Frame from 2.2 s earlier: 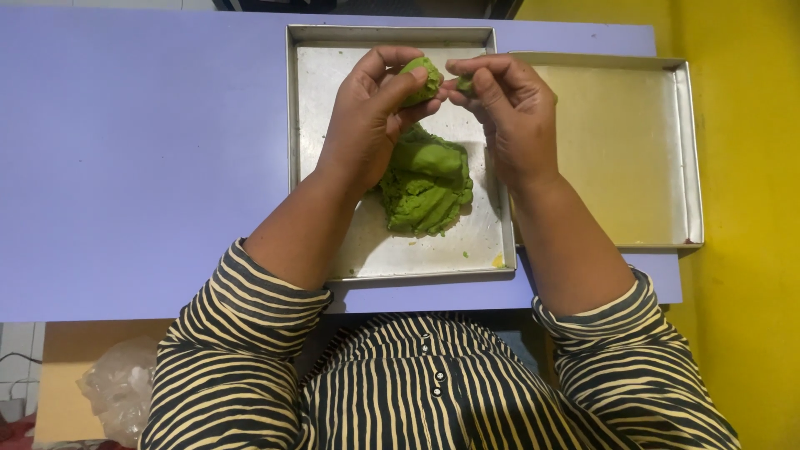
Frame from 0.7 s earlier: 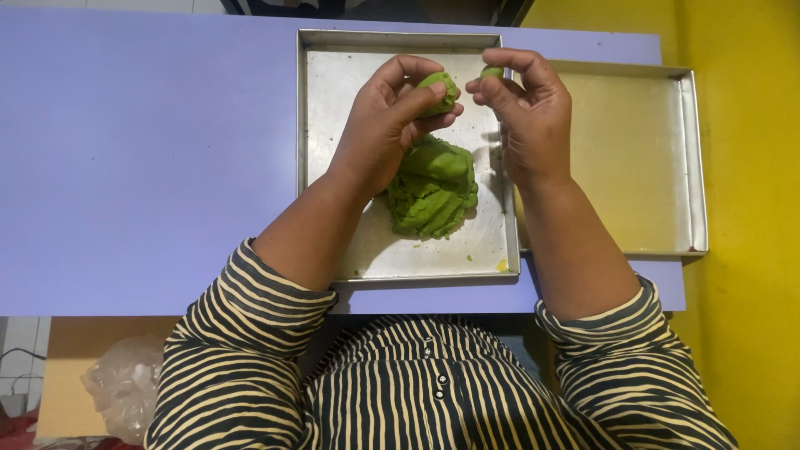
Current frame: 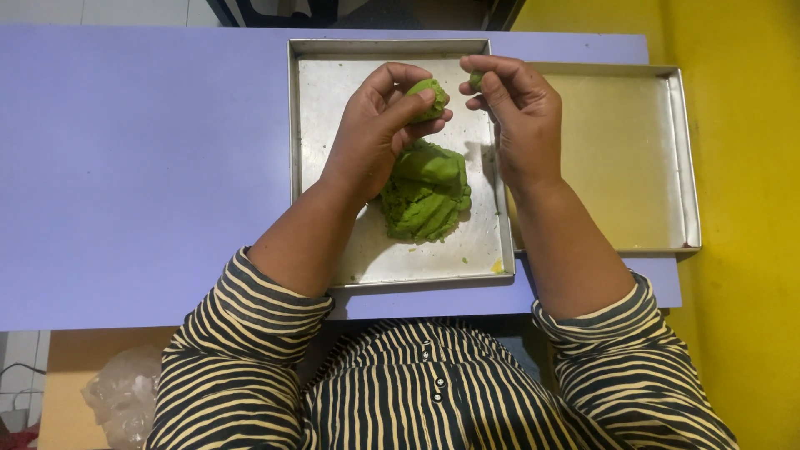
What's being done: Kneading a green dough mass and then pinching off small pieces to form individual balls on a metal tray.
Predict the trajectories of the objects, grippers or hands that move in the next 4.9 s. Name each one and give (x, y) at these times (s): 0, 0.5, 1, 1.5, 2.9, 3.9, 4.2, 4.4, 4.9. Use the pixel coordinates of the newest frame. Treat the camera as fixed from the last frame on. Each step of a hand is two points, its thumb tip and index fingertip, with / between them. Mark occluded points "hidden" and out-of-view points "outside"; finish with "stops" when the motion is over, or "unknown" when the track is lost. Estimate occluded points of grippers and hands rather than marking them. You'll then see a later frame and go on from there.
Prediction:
small green dough ball: (476, 81) (477, 83) (491, 77) (495, 71) hidden hidden hidden hidden hidden
left hand: (431, 94)/(426, 81) (430, 95)/(426, 81) (429, 95)/(425, 79) (430, 94)/(423, 80) (448, 105)/(447, 84) (428, 92)/(426, 77) stops
right hand: (483, 75)/(470, 64) (474, 83)/(470, 65) (479, 79)/(487, 69) (501, 65)/(491, 52) (442, 118)/(446, 86) (471, 85)/(475, 73) (486, 77)/(475, 66) (470, 83)/(485, 74) (474, 83)/(482, 67)

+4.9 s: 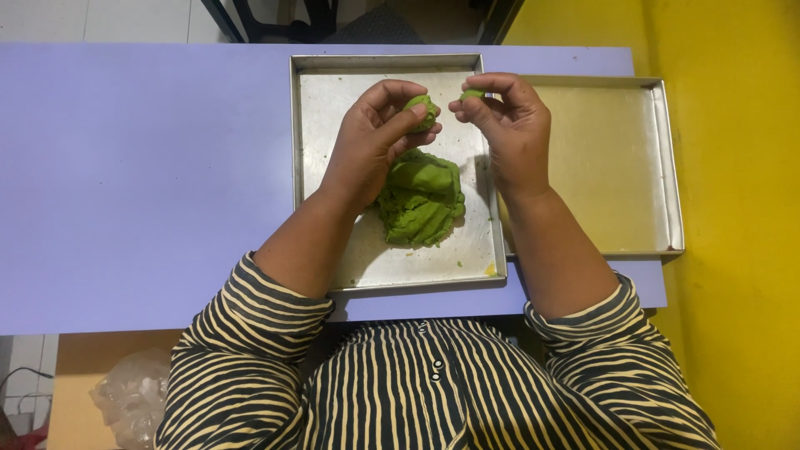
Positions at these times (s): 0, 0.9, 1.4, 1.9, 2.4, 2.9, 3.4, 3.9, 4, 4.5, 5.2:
small green dough ball: (472, 96) (480, 94) (474, 87) (479, 90) (472, 91) (488, 90) (480, 90) (481, 90) (480, 90) (478, 90) (487, 90)
right hand: (464, 100)/(471, 86) (460, 100)/(479, 86) (486, 89)/(478, 65) (472, 94)/(480, 79) (478, 90)/(471, 77) (473, 95)/(480, 74) (484, 87)/(485, 64) (476, 93)/(477, 74) (475, 94)/(471, 74) (480, 89)/(473, 77) (467, 94)/(483, 82)

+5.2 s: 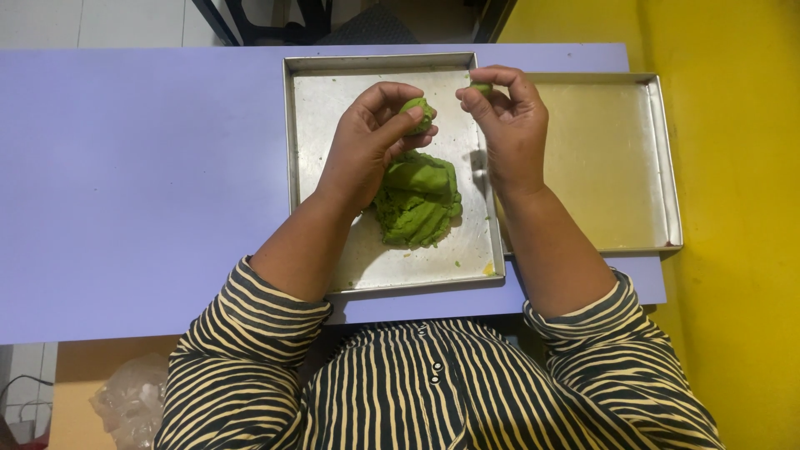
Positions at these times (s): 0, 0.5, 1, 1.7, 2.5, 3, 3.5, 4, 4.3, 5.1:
small green dough ball: (480, 89) (474, 89) (486, 80) (551, 106) (533, 172) stops
small green dough ball: hidden hidden hidden hidden hidden hidden (458, 95) (458, 101) (445, 106) (450, 111)
left hand: (420, 113)/(417, 97) (419, 112)/(417, 97) (420, 113)/(417, 97) (415, 110)/(414, 94) (427, 121)/(430, 105) (428, 119)/(431, 111) (415, 111)/(417, 84) (414, 106)/(420, 90) (427, 119)/(424, 93) (427, 115)/(430, 103)
right hand: (461, 92)/(475, 80) (479, 84)/(472, 74) (496, 79)/(490, 58) (566, 76)/(590, 39) (422, 132)/(426, 107) (429, 129)/(430, 116) (466, 99)/(462, 74) (455, 105)/(457, 86) (442, 125)/(441, 87) (446, 113)/(443, 95)

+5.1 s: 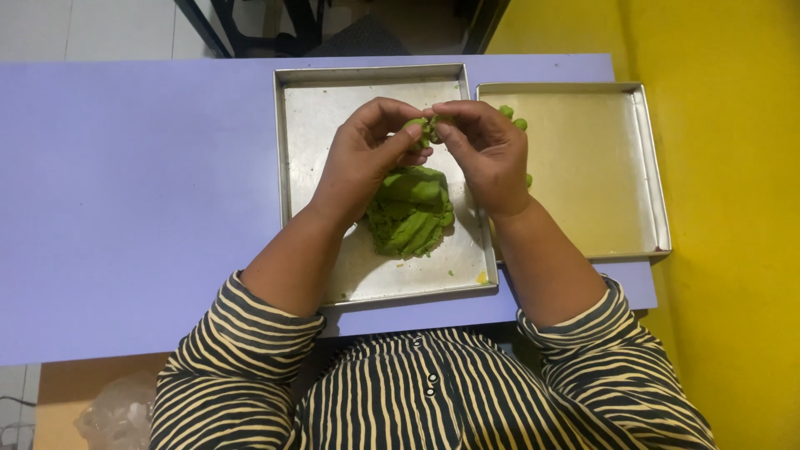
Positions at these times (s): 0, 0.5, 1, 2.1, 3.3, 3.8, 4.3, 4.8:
green dough lump: (419, 130) (415, 128) (413, 125) (401, 118) (397, 110) stops
small green dough ball: (441, 124) (440, 121) (438, 118) (450, 118) (463, 105) (460, 106) (450, 117) (448, 114)
left hand: (418, 127)/(422, 115) (418, 125)/(424, 110) (409, 125)/(416, 108) (414, 126)/(402, 105) (399, 112)/(400, 97) stops
right hand: (437, 125)/(434, 108) (425, 136)/(425, 124) (450, 113)/(434, 101) (434, 123)/(448, 110) (488, 87)/(460, 85) (472, 97)/(462, 87) (457, 106)/(453, 100) (451, 110)/(444, 99)

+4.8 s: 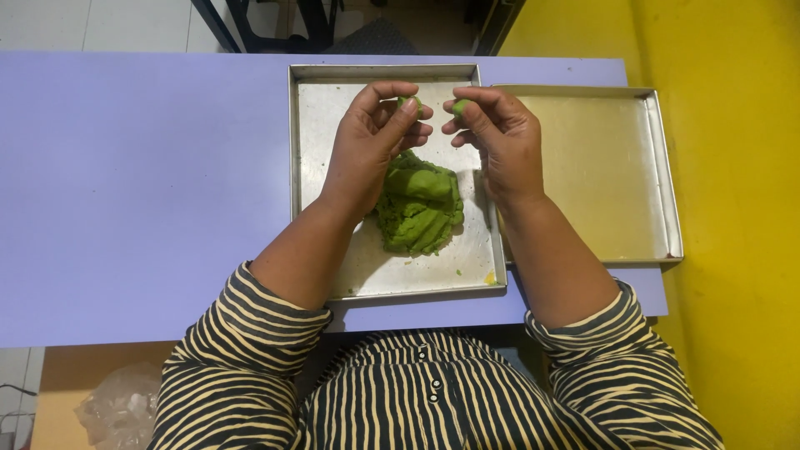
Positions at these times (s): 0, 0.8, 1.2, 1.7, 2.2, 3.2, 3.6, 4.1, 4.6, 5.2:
green dough lump: (409, 105) (409, 105) (409, 106) (409, 108) (408, 105) (427, 118) (436, 131) (430, 124) (416, 111) (418, 114)
small green dough ball: (461, 109) (457, 113) (457, 107) (458, 112) (464, 112) (544, 124) stops
left hand: (413, 107)/(414, 92) (414, 108)/(415, 93) (412, 106)/(414, 93) (412, 108)/(414, 93) (412, 107)/(414, 95) (423, 121)/(429, 85) (431, 127)/(434, 117) (424, 120)/(430, 111) (412, 108)/(418, 102) (411, 110)/(417, 102)
right hand: (464, 106)/(457, 95) (465, 110)/(455, 101) (478, 98)/(451, 84) (461, 109)/(449, 95) (469, 104)/(467, 92) (431, 138)/(439, 95) (431, 137)/(433, 115) (448, 123)/(448, 101) (452, 113)/(452, 107) (449, 115)/(446, 103)

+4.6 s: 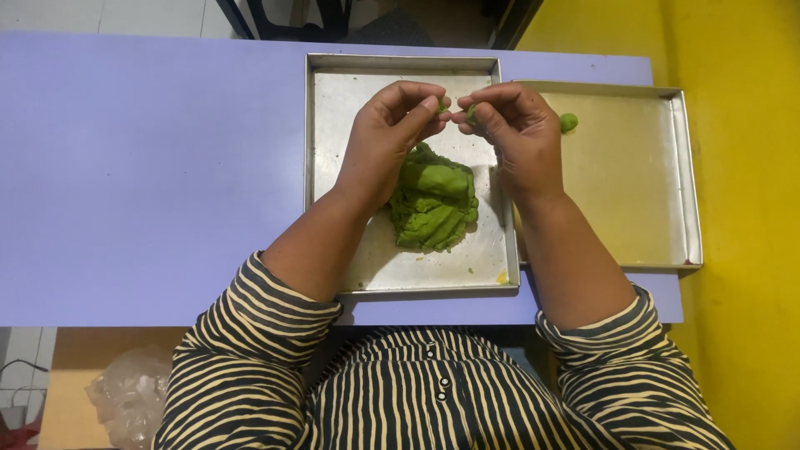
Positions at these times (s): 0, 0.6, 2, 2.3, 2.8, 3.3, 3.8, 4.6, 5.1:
green dough lump: (439, 105) (440, 108) (441, 109) (443, 110) (443, 109) (443, 109) (441, 109) (416, 103) hidden
small green dough ball: (474, 115) (470, 109) (480, 110) (487, 101) (488, 103) (498, 97) (545, 97) (545, 97) hidden
elongated green dough piece: hidden hidden hidden hidden hidden hidden hidden (431, 174) (488, 109)
left hand: (435, 102)/(441, 96) (434, 104)/(440, 96) (435, 105)/(439, 96) (437, 106)/(441, 98) (436, 105)/(441, 98) (436, 106)/(441, 99) (434, 106)/(439, 99) (413, 89)/(420, 81) (437, 105)/(435, 86)
right hand: (476, 108)/(476, 102) (472, 110)/(469, 98) (486, 99)/(478, 95) (492, 98)/(479, 85) (504, 90)/(484, 87) (490, 97)/(493, 84) (594, 78)/(613, 48) (422, 193)/(417, 159) (503, 94)/(489, 85)

